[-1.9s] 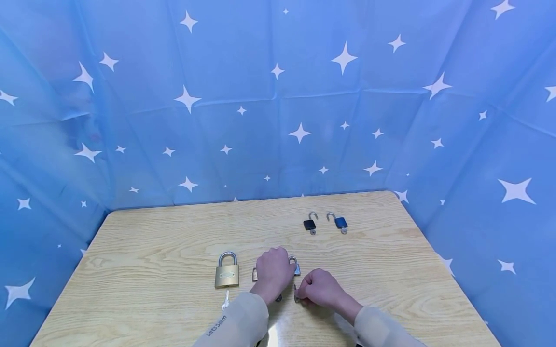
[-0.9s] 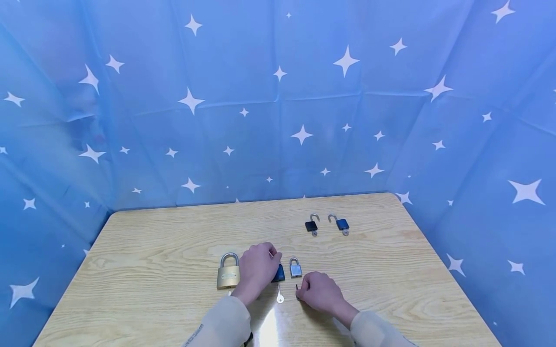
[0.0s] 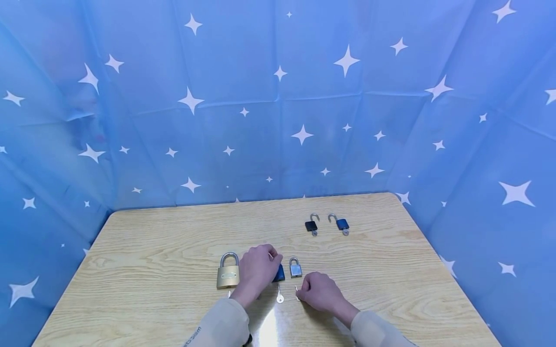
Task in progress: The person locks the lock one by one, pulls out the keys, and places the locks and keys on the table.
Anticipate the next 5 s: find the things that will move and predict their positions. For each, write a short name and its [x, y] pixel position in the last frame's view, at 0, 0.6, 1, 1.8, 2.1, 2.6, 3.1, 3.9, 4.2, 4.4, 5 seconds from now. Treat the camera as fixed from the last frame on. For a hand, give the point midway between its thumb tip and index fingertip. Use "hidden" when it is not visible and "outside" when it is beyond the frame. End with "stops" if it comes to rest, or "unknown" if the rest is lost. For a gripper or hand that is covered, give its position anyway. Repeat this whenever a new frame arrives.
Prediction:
black padlock: [311, 225] [311, 225] [311, 225] [311, 225] [311, 225] [311, 222] [310, 223] [309, 225] [310, 226] [311, 229] [302, 236]
right hand: [308, 296] [309, 295] [316, 278] [330, 238] [323, 232] [317, 229] [316, 229] [317, 233] [318, 235] [318, 237] [306, 240]

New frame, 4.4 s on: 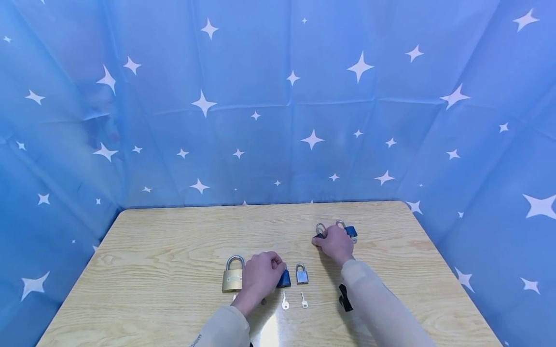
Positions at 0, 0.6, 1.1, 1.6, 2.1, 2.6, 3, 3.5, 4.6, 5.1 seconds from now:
black padlock: [320, 234] [310, 242] [297, 254] stops
left hand: [290, 267] [295, 253] [303, 238] [305, 244] [306, 245] [299, 245] [299, 249] [300, 249] [301, 269] [306, 269]
right hand: [327, 243] [314, 246] [300, 258] [297, 264] [296, 264] [296, 263] [296, 262] [297, 260] [300, 254] [300, 255]

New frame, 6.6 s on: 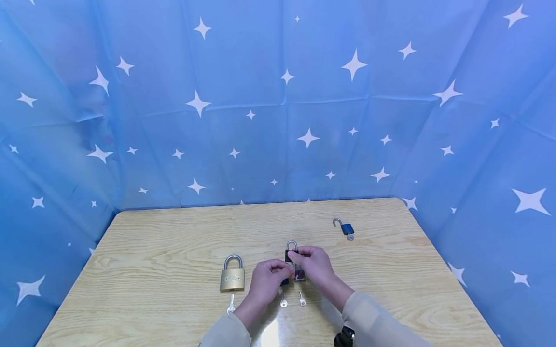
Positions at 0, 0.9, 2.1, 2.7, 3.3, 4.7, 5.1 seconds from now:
black padlock: [291, 254] [289, 252] [302, 253] [312, 268] [313, 270] stops
silver key of the black padlock: [291, 268] [290, 269] [298, 281] [303, 285] [307, 288] [320, 290] [320, 292]
left hand: [300, 269] [299, 271] [307, 285] [311, 290] [315, 293] [324, 300] [323, 300]
right hand: [295, 253] [294, 250] [309, 253] [326, 269] [327, 273] [334, 264] [335, 265]

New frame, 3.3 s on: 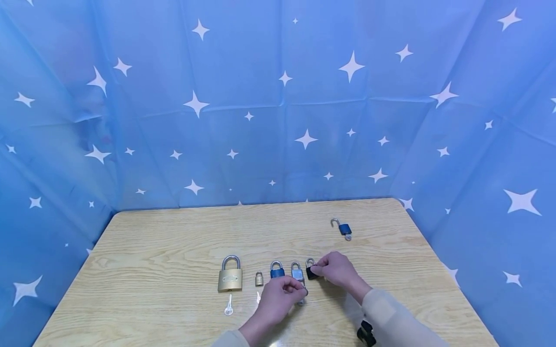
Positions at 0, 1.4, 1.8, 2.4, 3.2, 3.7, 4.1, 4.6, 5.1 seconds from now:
silver key of the black padlock: [305, 288] [317, 291] stops
left hand: [313, 293] [321, 300] [321, 300] [320, 300] [313, 293] [290, 275] [276, 267] stops
right hand: [324, 273] [331, 264] [333, 265] [333, 266] [336, 257] [349, 238] [357, 232] stops

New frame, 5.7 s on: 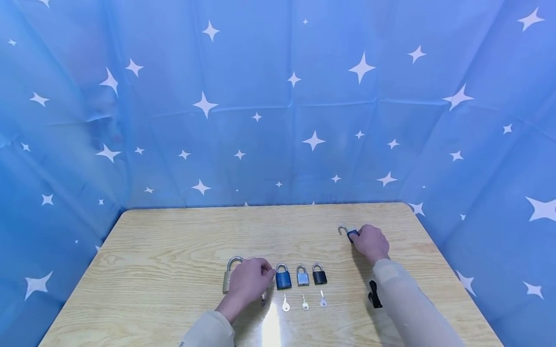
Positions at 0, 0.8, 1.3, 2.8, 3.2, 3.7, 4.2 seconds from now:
blue padlock: [352, 235] [345, 242] [329, 242] [295, 261] stops
left hand: [281, 273] [281, 273] [280, 262] [298, 243] [300, 246] stops
right hand: [362, 241] [356, 245] [338, 243] [302, 262] [299, 269] stops

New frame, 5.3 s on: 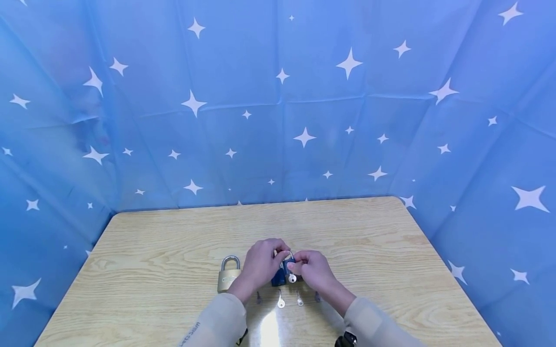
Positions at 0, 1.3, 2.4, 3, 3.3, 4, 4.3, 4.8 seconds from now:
left hand: [296, 254] [291, 258] [291, 250] [299, 273] stops

